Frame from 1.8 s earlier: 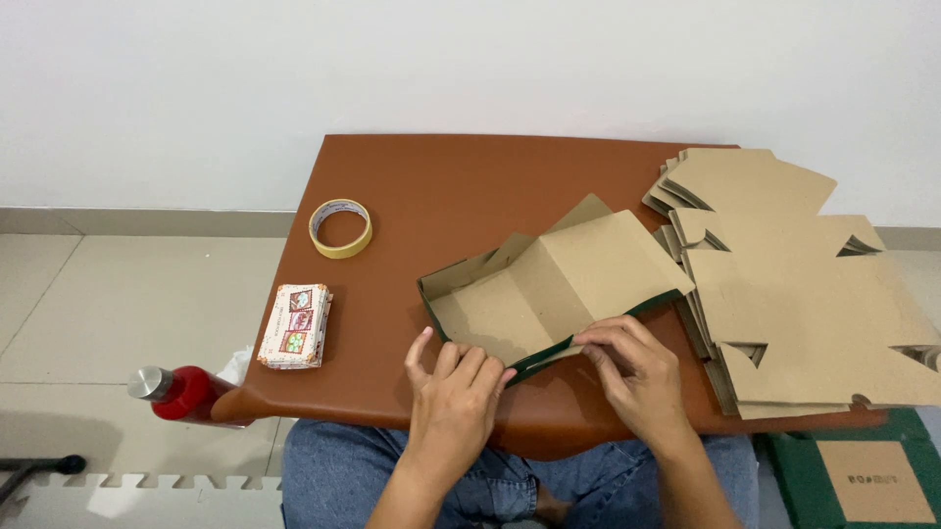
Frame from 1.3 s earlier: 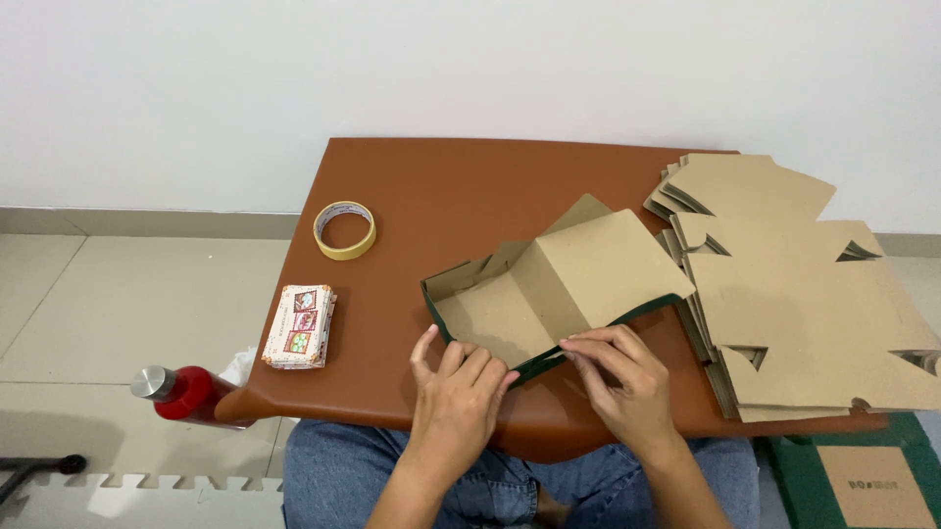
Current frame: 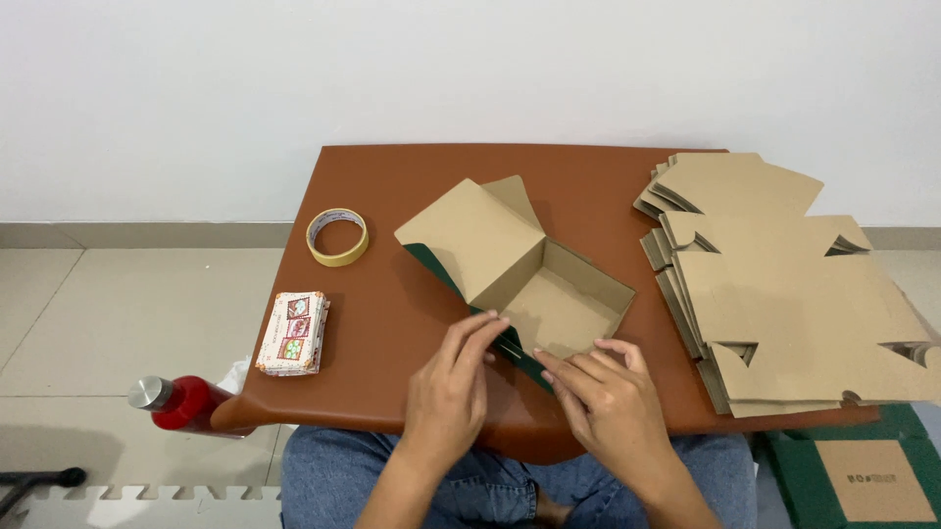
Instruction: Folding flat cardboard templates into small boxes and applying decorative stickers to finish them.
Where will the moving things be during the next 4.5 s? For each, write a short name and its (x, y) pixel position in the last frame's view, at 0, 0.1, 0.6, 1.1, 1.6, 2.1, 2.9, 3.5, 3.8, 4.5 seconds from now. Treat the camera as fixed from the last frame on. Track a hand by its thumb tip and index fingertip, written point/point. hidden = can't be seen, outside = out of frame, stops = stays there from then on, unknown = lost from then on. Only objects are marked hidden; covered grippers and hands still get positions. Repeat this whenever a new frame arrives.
green and kraft cardboard box: (537, 297) (539, 298) (533, 299) (531, 297) (527, 298) (530, 298) (518, 306) stops
left hand: (477, 363)/(502, 322) (472, 346)/(501, 310) (445, 316)/(452, 311) (466, 322)/(476, 321) (465, 324)/(472, 321) (490, 340)/(503, 330) (485, 377)/(468, 374) (276, 382)/(262, 349) (269, 396)/(255, 349) (280, 390)/(250, 350)
right hand: (553, 380)/(537, 354) (557, 378)/(541, 352) (560, 366)/(554, 347) (551, 366)/(544, 348) (546, 366)/(541, 354) (529, 378)/(530, 366) (558, 386)/(563, 379) (371, 411)/(355, 380) (302, 382)/(293, 351) (317, 367)/(306, 361)

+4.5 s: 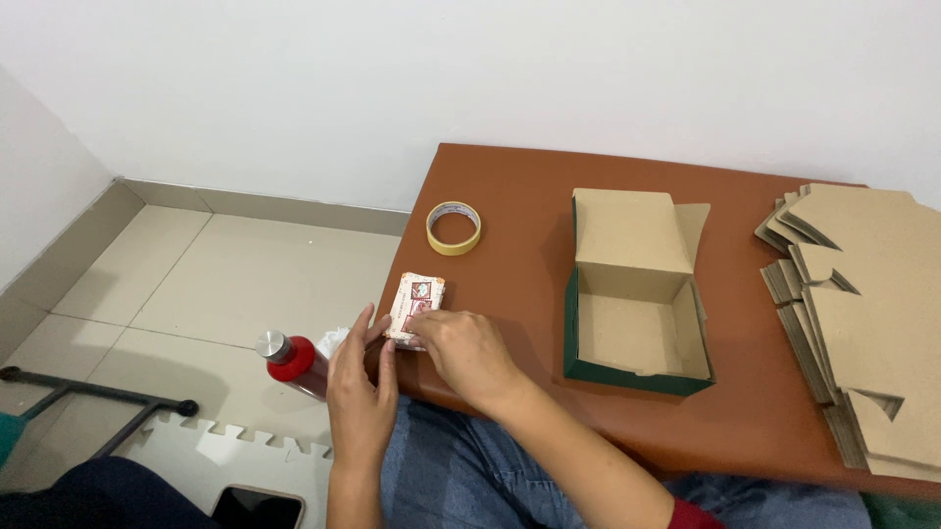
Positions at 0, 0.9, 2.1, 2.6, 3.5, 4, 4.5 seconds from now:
green and kraft cardboard box: (635, 309) (635, 309) (635, 309) (642, 304) (660, 323) (654, 324) (648, 327)
decorative printed sticker: (416, 309) (440, 355) (618, 319) (628, 322) (628, 322) (628, 322) hidden
left hand: (391, 351)/(371, 310) (386, 346)/(403, 309) (576, 304)/(590, 296) (591, 196)/(563, 165) (572, 299)/(589, 248) (584, 330)/(590, 278) (590, 393)/(568, 310)
right hand: (427, 336)/(416, 329) (483, 373)/(459, 358) (636, 301)/(633, 303) (690, 210)/(706, 191) (738, 316)/(714, 283) (727, 356)/(703, 308) (743, 402)/(725, 347)

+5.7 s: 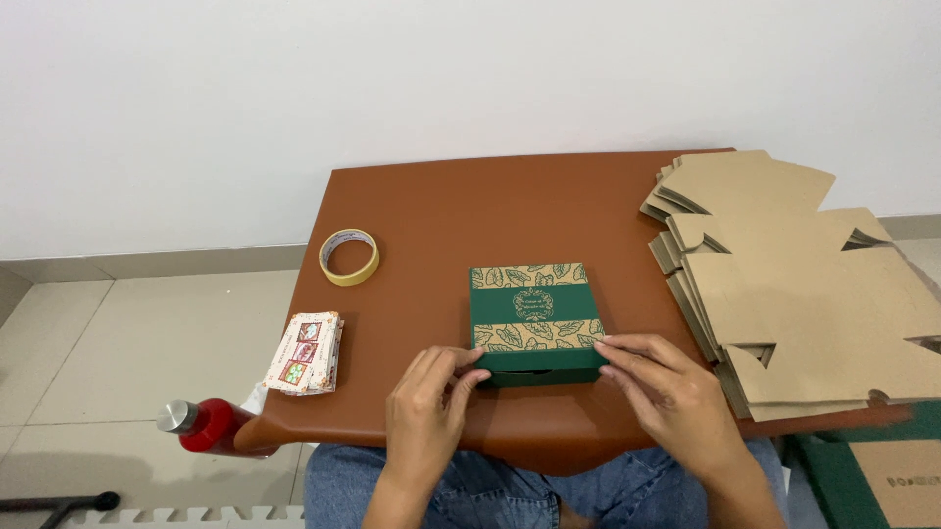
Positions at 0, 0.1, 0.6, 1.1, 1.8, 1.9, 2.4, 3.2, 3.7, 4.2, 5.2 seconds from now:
green and kraft cardboard box: (535, 322) (536, 322) (539, 321) (537, 322) (538, 322) (538, 322) (508, 284) (386, 168) (381, 167) stops
left hand: (480, 375)/(475, 359) (480, 373)/(475, 361) (481, 367)/(479, 356) (478, 367)/(478, 359) (476, 368)/(480, 357) (475, 369)/(479, 361) (456, 322)/(460, 319) (453, 361)/(449, 352) (450, 357)/(444, 352) (454, 355)/(450, 352) (644, 372)/(644, 351)
right hand: (613, 382)/(601, 347) (615, 374)/(601, 345) (614, 372)/(600, 346) (614, 374)/(604, 348) (609, 374)/(603, 358) (610, 375)/(601, 363) (573, 320)/(563, 316) (426, 179)/(419, 178) (420, 176)/(413, 175) (424, 183)/(411, 162) (792, 412)/(782, 375)

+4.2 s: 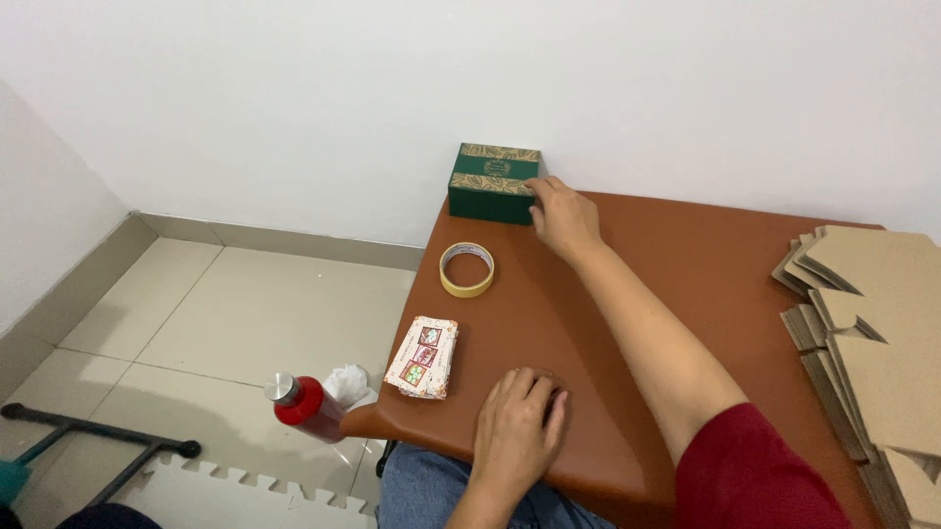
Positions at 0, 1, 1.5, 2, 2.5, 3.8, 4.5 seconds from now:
flat green and kraft box template: (904, 353) (904, 353) outside outside outside (634, 367) (639, 365)
left hand: (561, 397)/(556, 393) (773, 466)/(774, 441) (930, 514)/(919, 468) outside outside (573, 421)/(564, 405) (557, 427)/(582, 401)
right hand: (542, 209)/(532, 186) outside outside outside outside (760, 465)/(764, 432) (578, 476)/(607, 416)

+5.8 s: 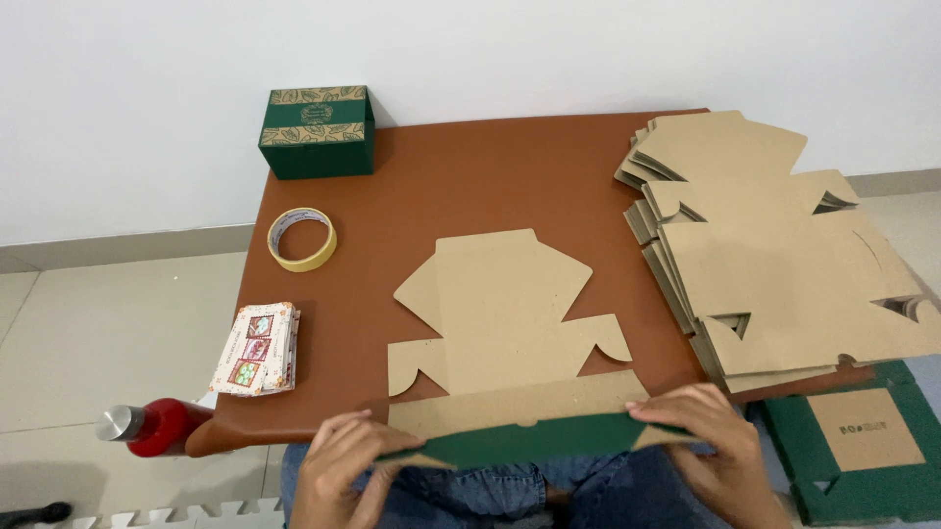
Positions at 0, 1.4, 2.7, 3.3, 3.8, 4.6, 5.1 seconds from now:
flat green and kraft box template: (512, 360) (499, 324) (496, 324) (505, 346) (491, 344) (487, 344) (514, 342)
left hand: (404, 462)/(421, 452) (404, 356)/(396, 335) (459, 398)/(405, 341) (541, 390)/(518, 323) (534, 391)/(512, 317) (529, 390)/(531, 340) (536, 376)/(507, 355)
right hand: (646, 443)/(633, 413) (533, 371)/(503, 314) (528, 351)/(542, 295) (558, 388)/(591, 340) (556, 374)/(561, 334) (573, 405)/(581, 371) (609, 331)/(615, 336)

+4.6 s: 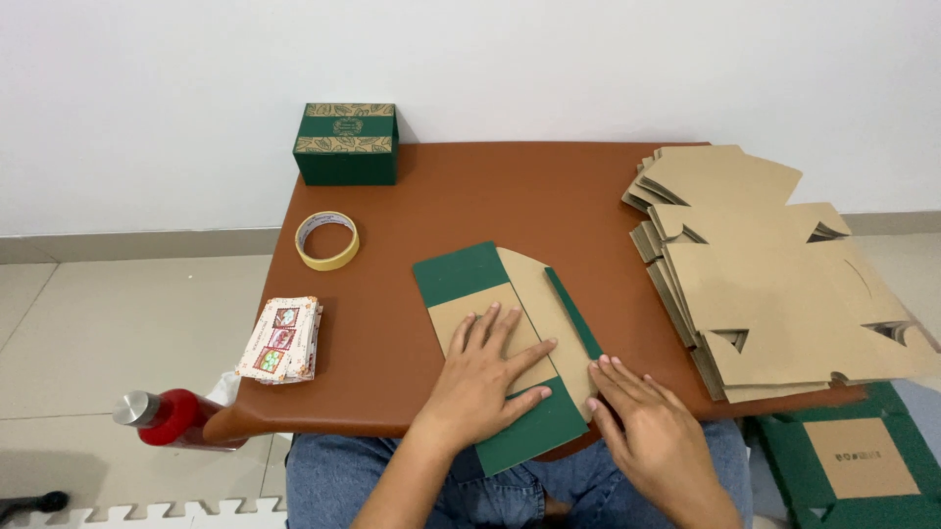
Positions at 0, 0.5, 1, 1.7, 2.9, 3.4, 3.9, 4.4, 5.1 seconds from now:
flat green and kraft box template: (507, 344) (537, 340) (512, 353) (497, 358) (498, 333) (524, 273) stops
left hand: (547, 389)/(550, 342) (562, 369)/(533, 349) (453, 390)/(450, 353) (442, 392)/(429, 342) (433, 382)/(431, 343) (503, 352)/(511, 305) (491, 345)/(499, 339) (522, 378)/(500, 382) (532, 385)/(547, 357)
right hand: (590, 406)/(597, 374) (626, 336)/(631, 342) (602, 351)/(605, 300) (519, 337)/(523, 290) (584, 310)/(589, 299) (564, 233)/(605, 166) (616, 337)/(604, 334) (607, 391)/(600, 370) (591, 363)/(578, 332)

